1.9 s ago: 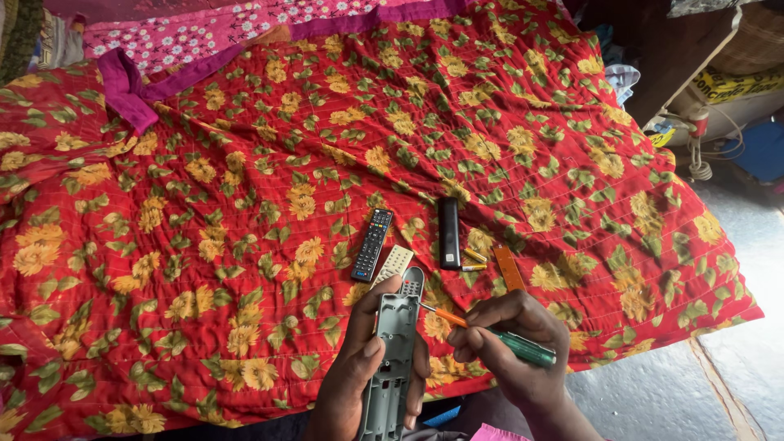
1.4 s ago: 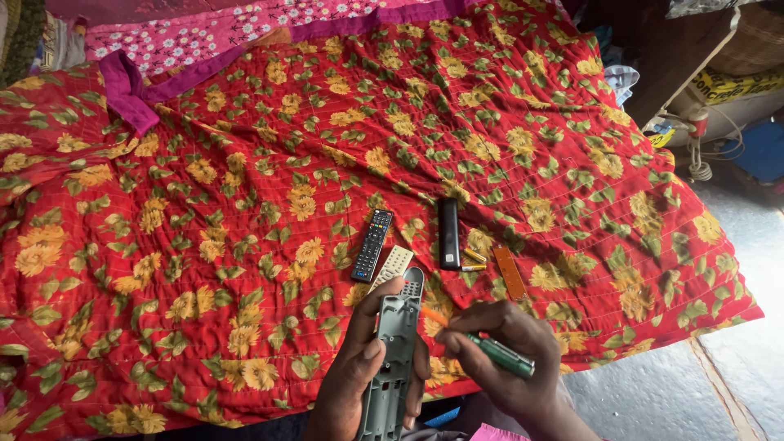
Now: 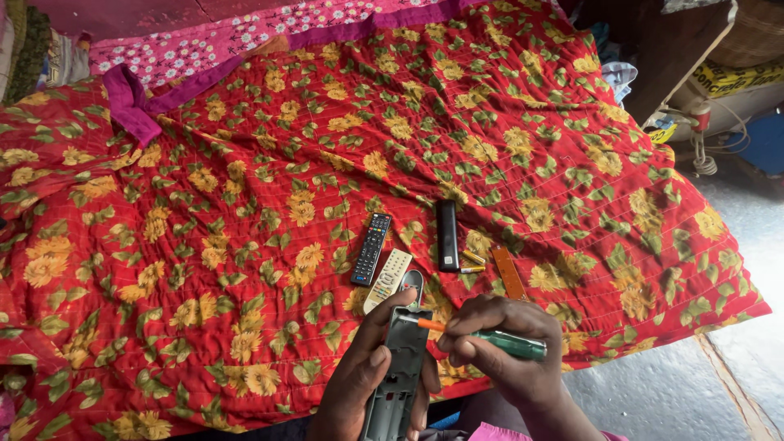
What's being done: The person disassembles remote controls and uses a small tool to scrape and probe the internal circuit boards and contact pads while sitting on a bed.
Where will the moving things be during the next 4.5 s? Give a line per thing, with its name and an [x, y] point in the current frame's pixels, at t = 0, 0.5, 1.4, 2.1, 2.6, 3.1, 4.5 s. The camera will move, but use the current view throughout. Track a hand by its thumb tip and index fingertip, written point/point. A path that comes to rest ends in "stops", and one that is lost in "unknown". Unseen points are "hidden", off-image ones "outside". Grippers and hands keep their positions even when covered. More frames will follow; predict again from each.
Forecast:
green and orange screwdriver: [478, 336] [469, 343] [482, 339] [486, 308] [476, 334] [470, 338] [479, 327]
left hand: [375, 345]/[409, 294] [373, 346]/[412, 295] [382, 348]/[414, 295] [396, 353]/[420, 298] [382, 344]/[409, 292] [381, 342]/[412, 291] [366, 339]/[397, 288]
right hand: [454, 344]/[455, 327] [447, 353]/[451, 329] [454, 341]/[464, 322] [460, 317]/[462, 302] [444, 325]/[458, 312] [443, 332]/[449, 315] [455, 327]/[460, 313]

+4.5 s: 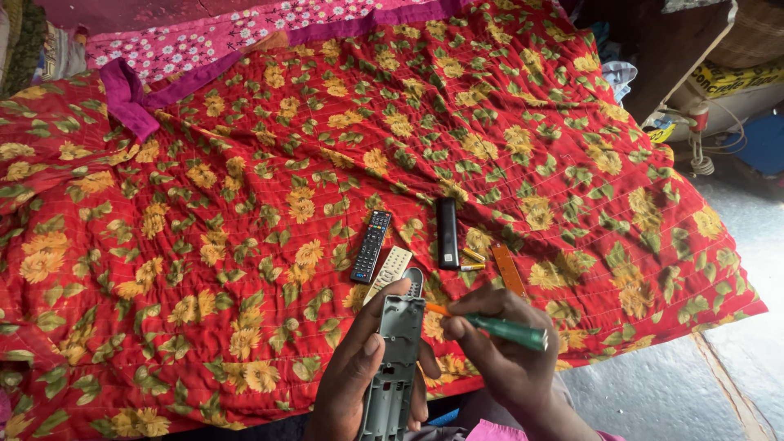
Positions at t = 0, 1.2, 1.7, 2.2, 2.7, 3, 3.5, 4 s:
green and orange screwdriver: [483, 323] [481, 327] [469, 348] [474, 336] [488, 339] [489, 347] [478, 357] [483, 351]
left hand: [369, 336]/[399, 284] [375, 336]/[401, 285] [386, 335]/[410, 289] [381, 338]/[412, 291] stops
right hand: [458, 323]/[463, 310] [454, 327]/[459, 307] [446, 349]/[447, 334] [446, 340]/[451, 320] [459, 329]/[466, 317] [458, 346]/[463, 333] [448, 355]/[453, 342] [453, 350]/[459, 337]

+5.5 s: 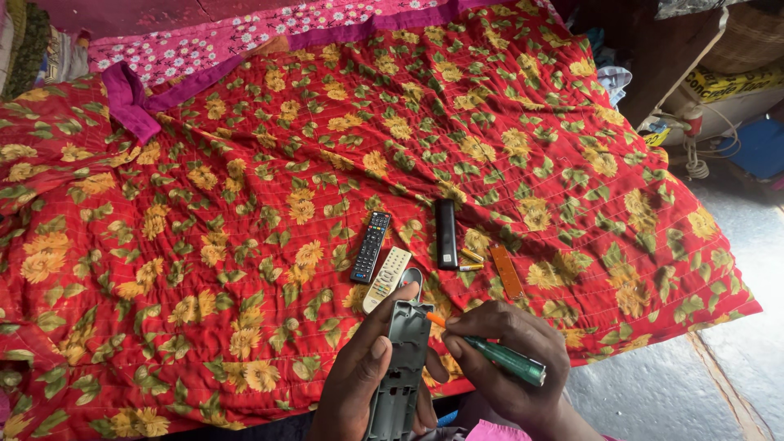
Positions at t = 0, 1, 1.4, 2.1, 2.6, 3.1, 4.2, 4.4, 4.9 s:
right hand: [452, 342]/[456, 326] [461, 339]/[467, 325] [460, 337]/[465, 324] [461, 331]/[465, 322] [460, 329]/[466, 319] [460, 338]/[465, 329] [461, 351]/[465, 339] [462, 338]/[467, 328] [459, 349]/[464, 336]

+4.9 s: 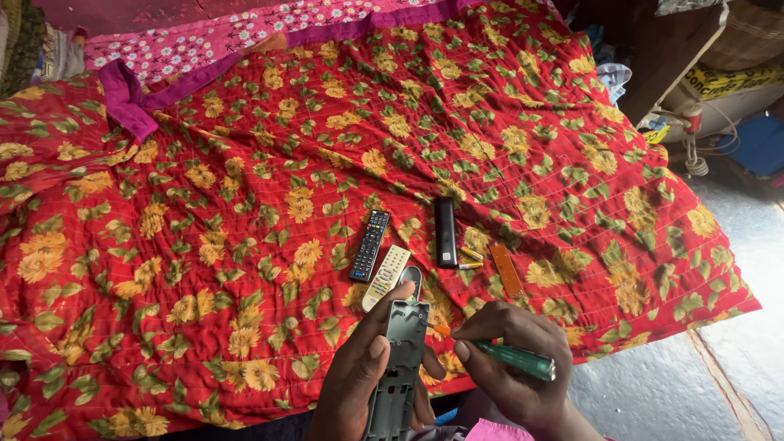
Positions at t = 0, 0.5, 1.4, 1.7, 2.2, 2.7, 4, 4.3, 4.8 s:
green and orange screwdriver: [489, 348] [486, 353] [492, 336] [493, 333] [481, 333] [478, 329] [480, 325] [477, 327] [475, 341]
left hand: [375, 337]/[406, 291] [375, 337]/[407, 288] [381, 337]/[413, 290] stops
right hand: [460, 348]/[465, 335] [459, 347]/[467, 338] [457, 333]/[463, 320] [457, 333]/[463, 320] [450, 337]/[455, 322] [448, 334]/[453, 318] [454, 326]/[457, 314] [452, 326]/[455, 314] [443, 348]/[445, 335]

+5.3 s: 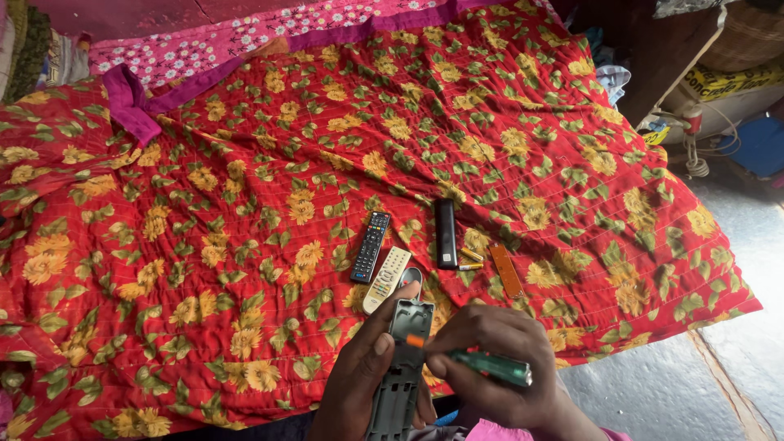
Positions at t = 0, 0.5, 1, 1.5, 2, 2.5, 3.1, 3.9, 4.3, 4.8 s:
green and orange screwdriver: [466, 358] [465, 350] [469, 342] [473, 333] [469, 351] [468, 338] [488, 334] [492, 333] [490, 340] [486, 340]
right hand: [437, 353]/[440, 338] [438, 346]/[441, 327] [437, 347]/[444, 335] [440, 338]/[444, 322] [443, 358]/[445, 344] [441, 348]/[448, 317] [451, 346]/[458, 322] [463, 329]/[469, 312] [463, 334]/[464, 317] [459, 334]/[460, 320]

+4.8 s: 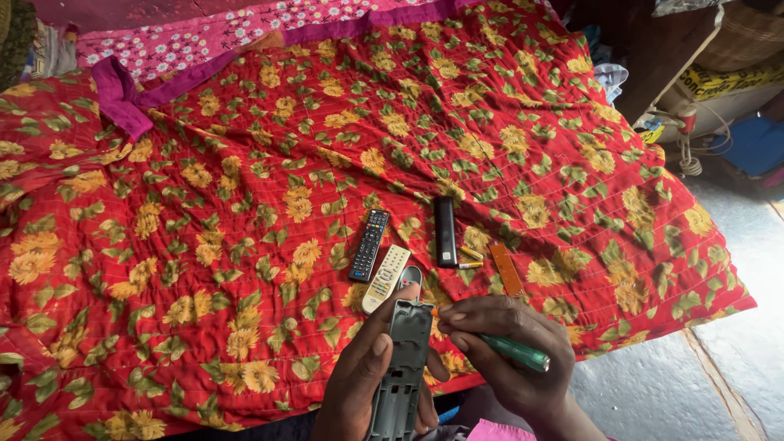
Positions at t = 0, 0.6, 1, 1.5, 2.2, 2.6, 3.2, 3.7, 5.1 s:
right hand: [460, 333]/[461, 319] [457, 332]/[461, 316] [452, 334]/[454, 318] [444, 344]/[444, 324] [445, 337]/[447, 320] [454, 328]/[455, 314] [454, 330]/[455, 316] [455, 326]/[455, 316] [459, 342]/[460, 330]

